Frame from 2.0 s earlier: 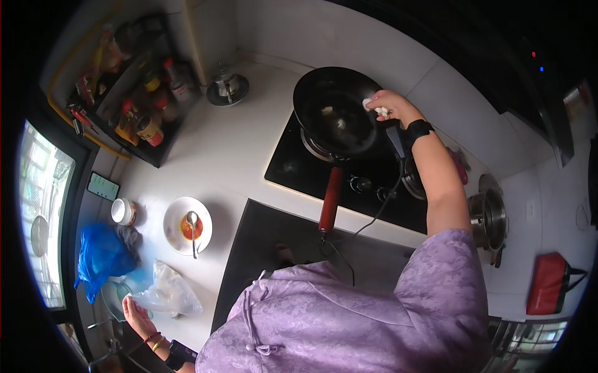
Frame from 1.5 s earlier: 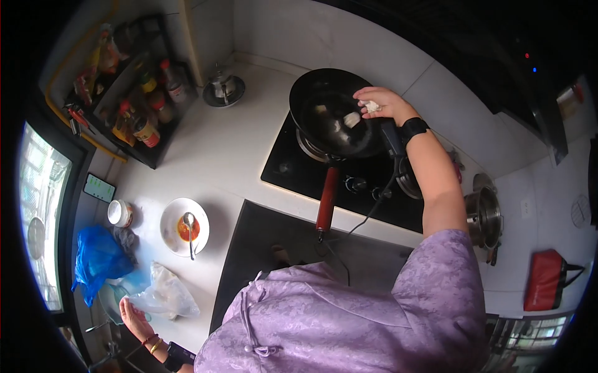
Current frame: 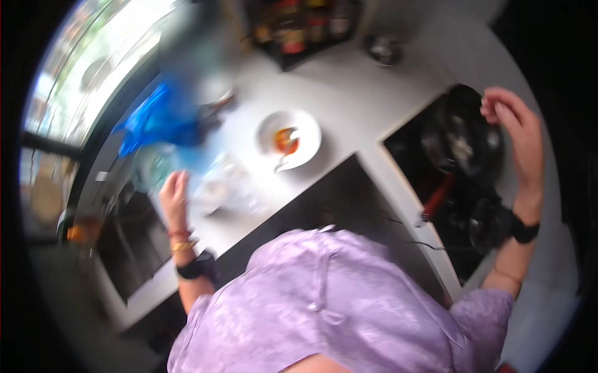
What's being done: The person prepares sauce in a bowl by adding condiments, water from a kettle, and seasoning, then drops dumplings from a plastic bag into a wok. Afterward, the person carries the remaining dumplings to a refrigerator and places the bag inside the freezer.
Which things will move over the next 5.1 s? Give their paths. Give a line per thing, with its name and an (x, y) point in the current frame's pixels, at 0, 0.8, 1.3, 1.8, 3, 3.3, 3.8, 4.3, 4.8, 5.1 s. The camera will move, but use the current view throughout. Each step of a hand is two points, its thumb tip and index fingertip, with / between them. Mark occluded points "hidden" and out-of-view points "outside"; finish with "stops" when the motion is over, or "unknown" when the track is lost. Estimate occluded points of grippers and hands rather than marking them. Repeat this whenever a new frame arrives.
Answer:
clear plastic bag of dumplings: (222, 189) (193, 190) (187, 193) (189, 191) (217, 196) (230, 196) (225, 186) stops
handful of white dumplings: hidden hidden hidden hidden (234, 203) (227, 199) (284, 198) (474, 141) (483, 135) (465, 142)
left hand: (183, 175)/(185, 178) (180, 185)/(188, 185) (214, 199)/(217, 196) (211, 205)/(213, 202) (193, 171)/(201, 174) (206, 167)/(212, 173) (185, 164)/(192, 166) (183, 163)/(189, 162) (179, 168)/(185, 168) (177, 166)/(183, 165)
right hand: (496, 108)/(484, 97) (221, 189)/(224, 182) (206, 178)/(208, 167) (221, 176)/(222, 168) (213, 194)/(211, 193) (210, 193)/(208, 189) (267, 186)/(262, 178) (470, 130)/(470, 124) (484, 124)/(484, 120) (502, 124)/(500, 118)

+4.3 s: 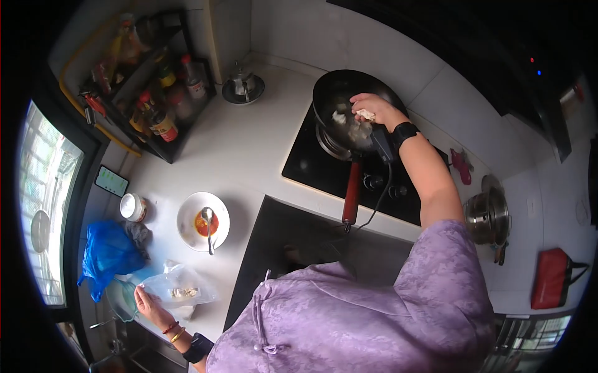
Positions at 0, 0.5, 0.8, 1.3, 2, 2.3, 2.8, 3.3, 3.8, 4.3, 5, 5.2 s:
clear plastic bag of dumplings: (179, 288) (180, 290) (178, 290) (176, 292) (173, 304) (177, 297) (173, 297) (179, 301) (178, 305) (174, 302) (174, 296) (174, 296)
handful of white dumplings: (364, 114) (374, 100) (360, 118) hidden hidden hidden hidden hidden hidden hidden hidden hidden
handful of white dumplings: hidden hidden hidden hidden hidden hidden hidden hidden hidden (251, 185) (384, 111) (387, 107)
left hand: (138, 288)/(142, 285) (138, 294)/(142, 291) (136, 293)/(139, 290) (136, 299)/(140, 295) (148, 320)/(150, 318) (156, 316)/(157, 315) (158, 316)/(160, 314) (160, 309)/(162, 308) (151, 307)/(153, 306) (132, 301)/(135, 299) (132, 293)/(134, 291) (131, 292)/(134, 291)
right hand: (352, 108)/(351, 103) (367, 91)/(365, 87) (385, 78)/(381, 74) (361, 55)/(351, 50) (189, 299)/(180, 296) (185, 293)/(182, 289) (177, 294)/(170, 287) (182, 301)/(177, 295) (171, 309)/(171, 302) (252, 183)/(252, 184) (374, 107)/(377, 99) (381, 102)/(386, 90)

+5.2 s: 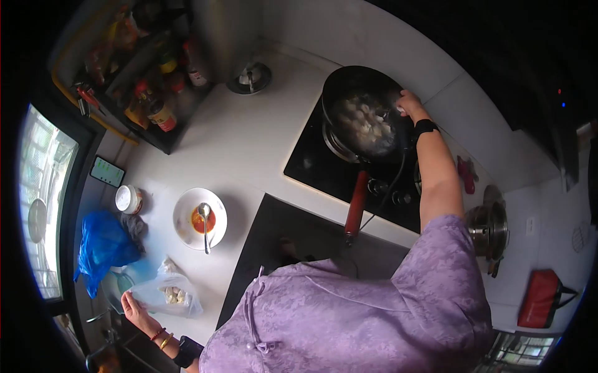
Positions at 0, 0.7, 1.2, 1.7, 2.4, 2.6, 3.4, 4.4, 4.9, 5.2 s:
clear plastic bag of dumplings: (169, 295) (167, 294) (171, 301) (163, 302) (173, 311) (173, 311) (167, 310) outside outside outside
handful of white dumplings: hidden hidden hidden hidden (318, 169) (378, 134) hidden hidden hidden hidden
left hand: (127, 292)/(129, 291) (127, 294)/(128, 289) (145, 310)/(149, 308) (139, 310)/(142, 309) (145, 330)/(130, 318) (153, 339)/(132, 330) (145, 315)/(151, 309) outside/(318, 372) outside outside
right hand: (393, 104)/(400, 91) (375, 142)/(357, 127) (175, 290)/(170, 288) (162, 287)/(159, 285) (324, 167)/(319, 161) (395, 128)/(393, 127) (340, 314)/(345, 302) outside outside outside

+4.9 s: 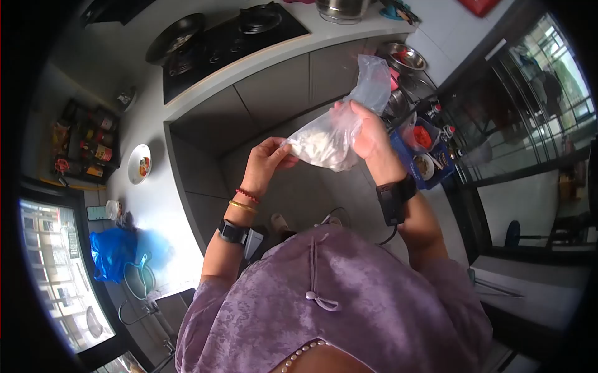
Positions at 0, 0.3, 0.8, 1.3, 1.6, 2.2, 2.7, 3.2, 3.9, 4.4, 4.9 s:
clear plastic bag of dumplings: (329, 135) (363, 154) (339, 140) (228, 171) (204, 171) (195, 164) (224, 162) (268, 177) (468, 231) (514, 269) (534, 249)
left hand: (287, 144)/(289, 144) (326, 155)/(327, 158) (310, 189)/(295, 147) (252, 184)/(231, 157) (214, 183)/(209, 163) (197, 180)/(192, 169) (221, 181)/(216, 170) (273, 201)/(271, 179) (385, 217)/(385, 212) (455, 204)/(456, 201) (499, 193)/(497, 191)
right hand: (350, 103)/(342, 104) (389, 124)/(383, 125) (335, 134)/(332, 140) (225, 183)/(213, 161) (191, 185)/(180, 160) (219, 154)/(220, 157) (256, 165)/(255, 157) (266, 184)/(269, 179) (485, 233)/(481, 231) (526, 274)/(525, 273) (541, 265)/(540, 264)

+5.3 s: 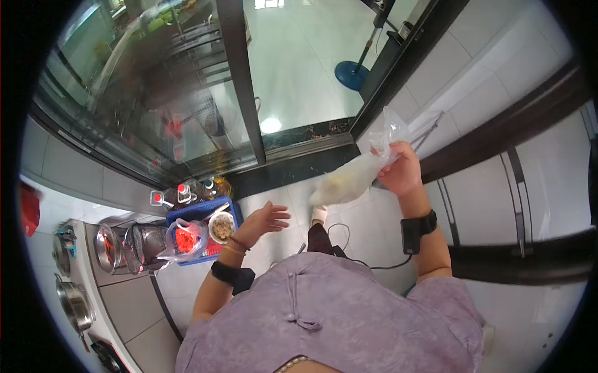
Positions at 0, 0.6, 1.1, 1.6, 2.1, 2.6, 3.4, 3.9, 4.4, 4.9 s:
clear plastic bag of dumplings: (351, 175) (340, 58) (332, 8) outside outside outside outside outside outside outside
left hand: (270, 202)/(286, 209) (300, 57)/(323, 58) (308, 17)/(326, 21) outside outside outside outside outside outside outside
right hand: (395, 141)/(384, 140) (374, 36)/(366, 37) outside outside outside outside outside outside outside outside

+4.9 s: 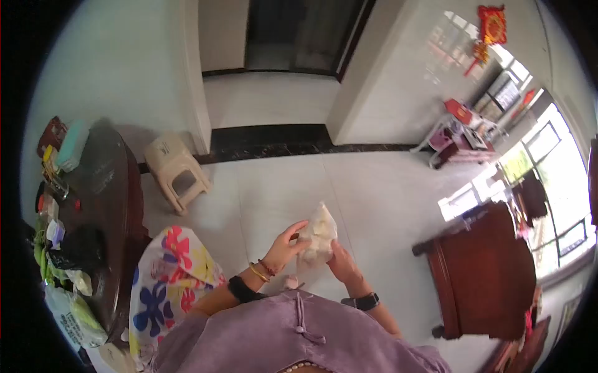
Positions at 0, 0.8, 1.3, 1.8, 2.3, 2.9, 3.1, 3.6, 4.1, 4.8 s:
clear plastic bag of dumplings: (318, 237) (331, 95) (300, 51) (295, 33) (291, 21) (286, 11) (288, 9) (292, 6) (298, 4) (300, 2)
dark gray freezer door: hidden (271, 3) (271, 3) (271, 3) (271, 3) (271, 3) (271, 3) (271, 3) outside outside
left hand: (308, 243)/(307, 224) (262, 92)/(262, 91) (219, 107)/(216, 110) (244, 54)/(242, 55) (252, 39)/(250, 40) (265, 17)/(264, 17) (268, 11)/(268, 10) (271, 1)/(272, 1) outside outside
right hand: (325, 247)/(322, 236) (335, 93)/(330, 95) (305, 49)/(301, 51) (298, 31)/(294, 34) (294, 19)/(291, 21) (290, 11)/(287, 10) (288, 9)/(288, 9) (294, 6)/(292, 6) (299, 2)/(300, 5) (302, 1)/(300, 3)

